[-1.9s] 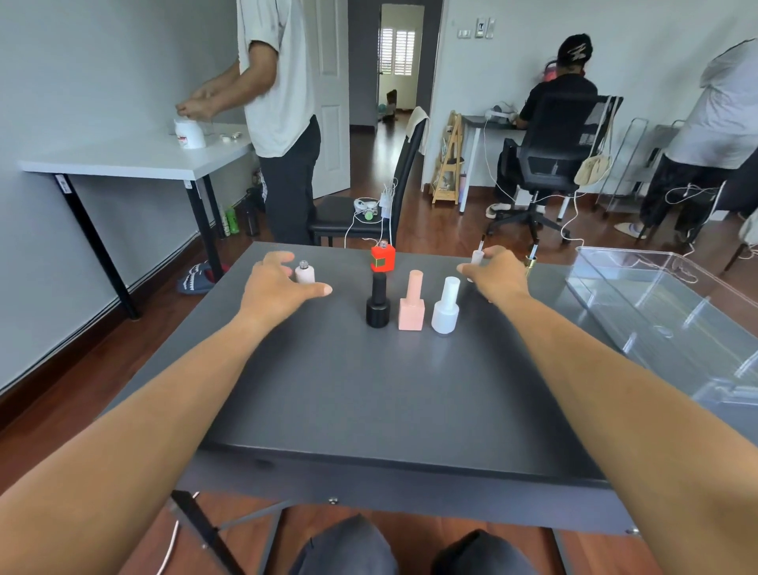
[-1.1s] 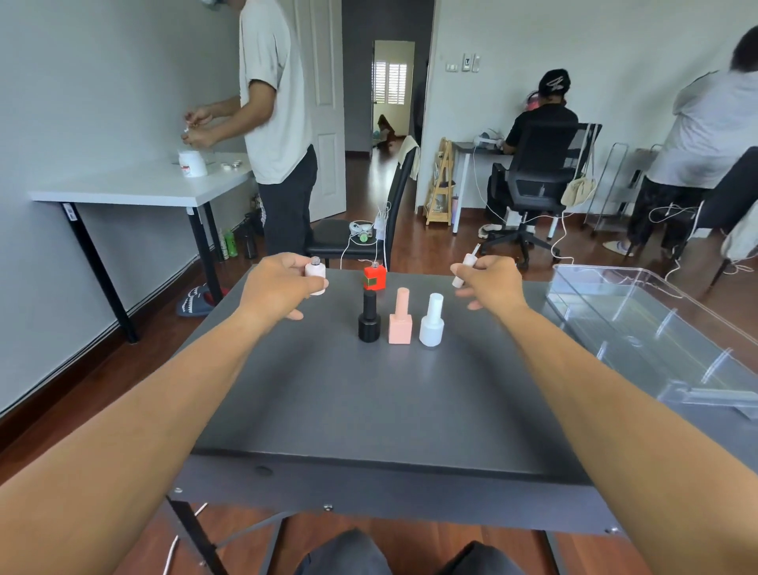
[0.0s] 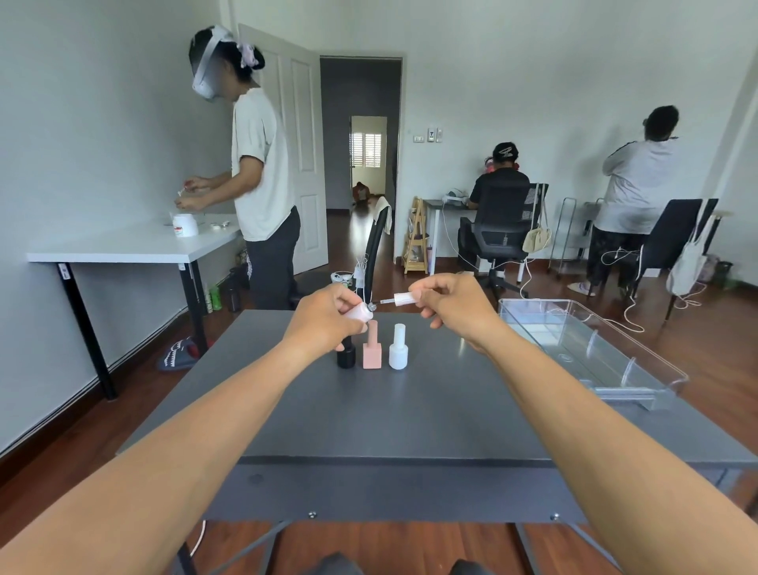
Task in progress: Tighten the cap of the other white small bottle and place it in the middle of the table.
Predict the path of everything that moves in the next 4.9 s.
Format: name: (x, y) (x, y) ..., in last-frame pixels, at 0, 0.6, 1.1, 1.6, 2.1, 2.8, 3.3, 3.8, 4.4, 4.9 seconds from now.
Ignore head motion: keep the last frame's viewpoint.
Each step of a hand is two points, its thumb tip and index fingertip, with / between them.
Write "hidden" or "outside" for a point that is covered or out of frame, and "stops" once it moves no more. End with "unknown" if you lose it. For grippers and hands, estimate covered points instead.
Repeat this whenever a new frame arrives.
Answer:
pale lilac nail polish bottle: (360, 313) (362, 317) (371, 325) (367, 347) (369, 363) (372, 365) (374, 363) (371, 367) (373, 368) (374, 374)
pale lilac brush cap: (405, 299) (404, 304) (394, 317) (390, 339) (393, 358) (395, 357) (396, 356) (391, 359) stops
left hand: (365, 327)/(362, 306) (365, 329)/(365, 309) (370, 337)/(380, 319) (365, 357)/(378, 341) (374, 374)/(380, 354) (374, 376)/(380, 353) (375, 375)/(382, 350) (373, 378)/(381, 355) (375, 376)/(382, 370) (379, 384)/(383, 380)
right hand: (420, 295)/(412, 294) (415, 295)/(410, 297) (403, 311)/(404, 305) (402, 332)/(393, 330) (400, 338)/(402, 350) (398, 331)/(406, 358) (399, 333)/(408, 357) (401, 353)/(401, 351) (405, 353)/(399, 365) (406, 355)/(400, 359)

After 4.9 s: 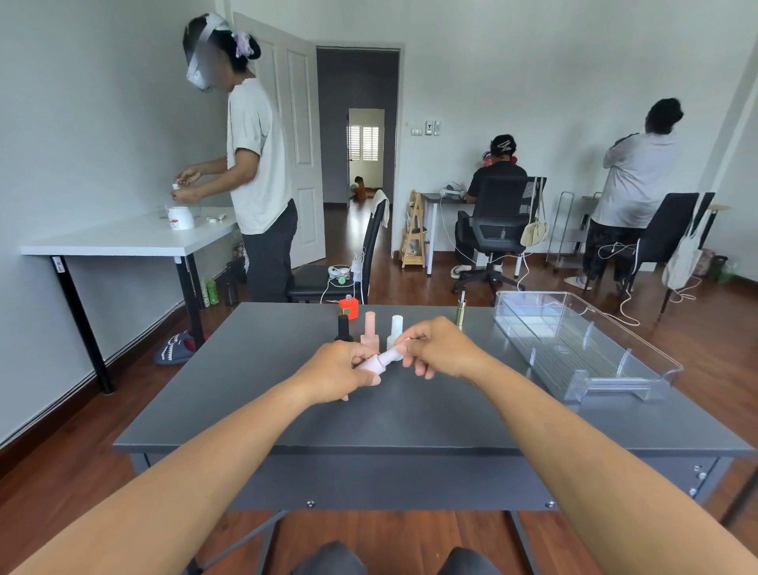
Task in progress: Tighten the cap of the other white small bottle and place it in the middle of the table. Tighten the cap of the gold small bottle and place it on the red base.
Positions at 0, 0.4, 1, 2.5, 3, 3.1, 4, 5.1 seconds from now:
pale lilac nail polish bottle: (372, 365) (375, 366) (375, 364) (319, 350) stops
pale lilac brush cap: (391, 354) (394, 356) (392, 357) (319, 321) (315, 325) stops
red square nail polish bottle: (348, 308) (348, 308) (348, 308) (348, 308) (348, 308) (348, 308) (349, 307) (339, 263)
gold brush cap: (459, 315) (459, 315) (459, 315) (459, 315) (459, 315) (459, 315) (448, 302) (403, 252)
left hand: (376, 375)/(381, 371) (380, 374)/(369, 381) (382, 371)/(375, 376) (324, 353)/(325, 347) (323, 359)/(325, 347) (321, 355)/(326, 338) (353, 317)/(349, 306) (337, 275)/(340, 257)
right hand: (403, 346)/(397, 350) (394, 355)/(389, 358) (399, 350)/(392, 357) (434, 323)/(432, 329) (454, 311)/(479, 303) (452, 310)/(477, 303) (454, 312)/(457, 321) (421, 261)/(418, 257)

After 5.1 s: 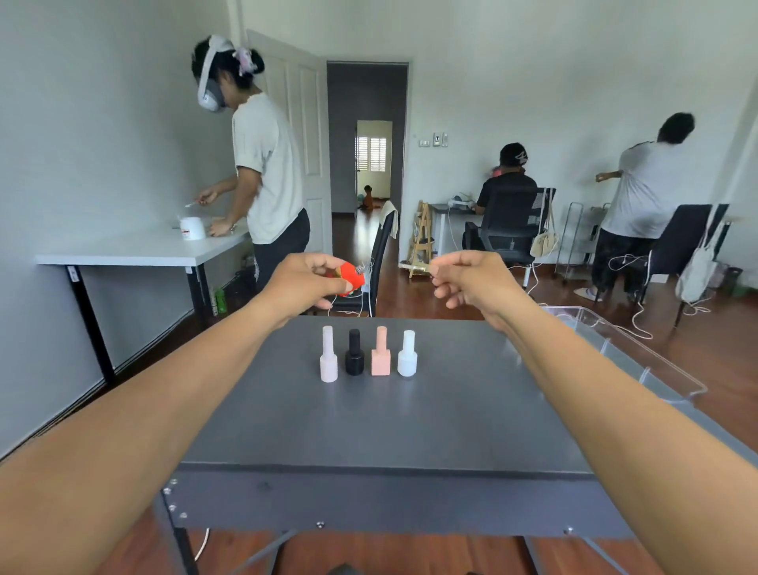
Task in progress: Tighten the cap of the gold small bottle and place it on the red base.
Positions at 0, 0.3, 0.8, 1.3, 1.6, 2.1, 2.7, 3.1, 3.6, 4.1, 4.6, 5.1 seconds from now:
red square nail polish bottle: (352, 276) (360, 289) (365, 299) (372, 303) (376, 304) (390, 307) (391, 323) (392, 326) (392, 338) (398, 355) (401, 351) (401, 345)
gold brush cap: (422, 269) (416, 279) (415, 288) (417, 290) (420, 289) (413, 297) (420, 311) (413, 319) (413, 325) (418, 332) (417, 329) (418, 324)
left hand: (350, 288)/(353, 271) (361, 301)/(364, 285) (366, 312)/(367, 297) (372, 315)/(377, 299) (379, 315)/(383, 300) (391, 317)/(397, 301) (393, 331)/(400, 318) (392, 336)/(397, 323) (393, 345)/(400, 331) (397, 356)/(401, 355) (403, 353)/(402, 347) (406, 348)/(401, 341)
right hand: (435, 276)/(432, 271) (432, 276)/(423, 274) (431, 285)/(422, 283) (427, 284)/(422, 283) (420, 287)/(418, 278) (415, 282)/(417, 287) (421, 280)/(436, 326) (418, 300)/(424, 316) (420, 317)/(417, 317) (416, 318)/(412, 316) (417, 306)/(414, 316) (417, 301)/(414, 311)

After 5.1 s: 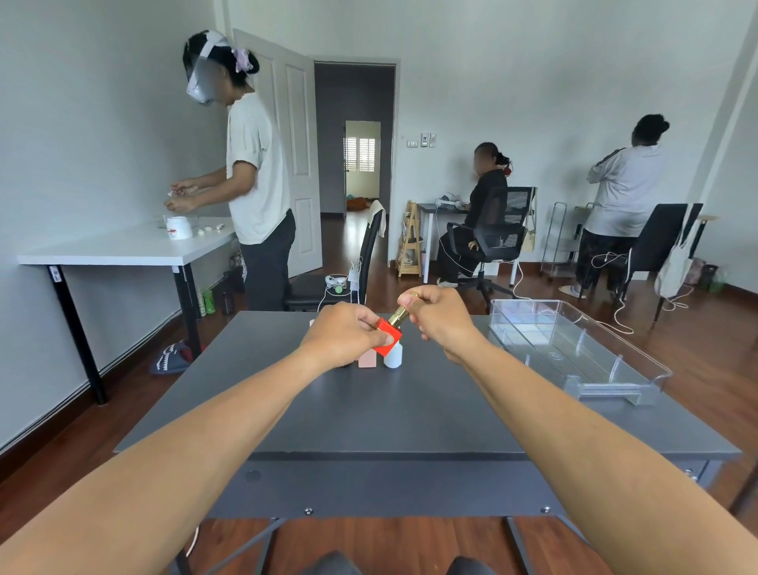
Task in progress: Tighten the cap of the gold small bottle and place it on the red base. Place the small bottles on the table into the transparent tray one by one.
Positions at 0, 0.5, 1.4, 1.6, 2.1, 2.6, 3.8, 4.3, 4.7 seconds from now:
red square nail polish bottle: (386, 337) (384, 351) (366, 369) (365, 370) (368, 371) (445, 331) (511, 319) stops
gold brush cap: (400, 314) (396, 327) (364, 339) (365, 341) (367, 342) (444, 297) (516, 298) (509, 298) (508, 296)
white nail polish bottle: (393, 356) (393, 356) (391, 347) (391, 347) (401, 351) (488, 295) (538, 309) (531, 313) (527, 312)
left hand: (390, 338)/(385, 333) (390, 352)/(388, 337) (368, 368)/(364, 350) (369, 370)/(366, 351) (371, 370)/(370, 358) (449, 330)/(444, 319) (518, 318)/(505, 311) (513, 311)/(499, 309) (509, 309)/(499, 308)
right hand: (401, 294)/(397, 303) (396, 307)/(393, 315) (388, 354)/(400, 339) (381, 358)/(392, 346) (394, 359)/(402, 357) (477, 305)/(485, 295) (531, 318)/(539, 310) (525, 313)/(529, 306) (523, 308)/(526, 302)

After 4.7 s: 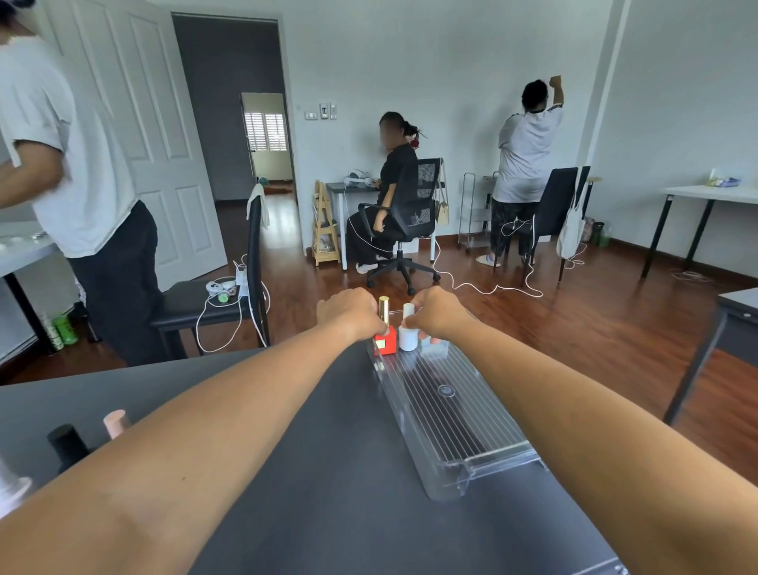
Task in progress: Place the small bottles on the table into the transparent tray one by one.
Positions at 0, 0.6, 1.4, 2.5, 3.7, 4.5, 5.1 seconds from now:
pale lilac nail polish bottle: (12, 493) (12, 493) (12, 493) (16, 504) (103, 461) (404, 336) (423, 352)
pale lilac brush cap: (4, 472) (4, 472) (4, 472) (5, 457) (94, 405) (397, 291) (424, 320)
pink square nail polish bottle: (116, 424) (116, 424) (116, 424) (140, 450) (209, 407) (471, 316) (446, 340)
left hand: (388, 326)/(373, 328) (381, 329)/(374, 319) (340, 302)/(348, 313) (18, 523)/(27, 485) (105, 477)/(110, 449) (407, 334)/(396, 309) (427, 348)/(416, 340)
right hand: (406, 323)/(411, 313) (400, 326)/(410, 322) (394, 282)/(389, 292) (130, 468)/(146, 430) (203, 417)/(218, 405) (477, 322)/(480, 306) (451, 342)/(456, 339)

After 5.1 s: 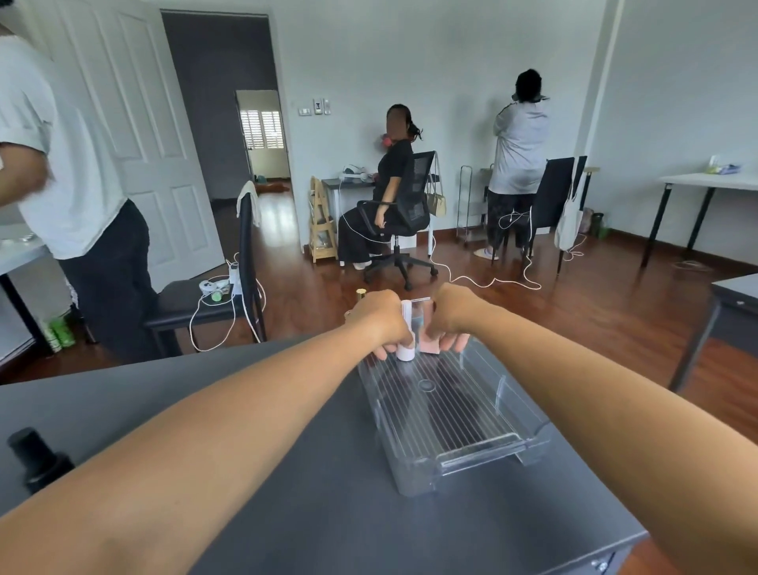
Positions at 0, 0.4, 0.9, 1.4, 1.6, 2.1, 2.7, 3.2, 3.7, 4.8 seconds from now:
pale lilac nail polish bottle: (405, 347) (405, 345) (405, 331) stops
pink square nail polish bottle: (429, 334) (429, 335) (424, 324) stops
left hand: (409, 343)/(399, 335) (410, 310)/(399, 301) (411, 296)/(398, 290) (403, 290)/(402, 290) (400, 293)/(403, 295) (406, 288)/(402, 291) (401, 291)/(401, 292) (402, 284)/(402, 274) (275, 289)/(281, 286) (73, 469)/(65, 447)
right hand: (434, 337)/(439, 333) (434, 319)/(431, 316) (428, 304)/(420, 297) (433, 293)/(420, 297) (432, 292)/(415, 292) (432, 294)/(417, 291) (429, 293)/(412, 290) (428, 294)/(416, 285) (354, 301)/(338, 305) (267, 448)/(281, 425)

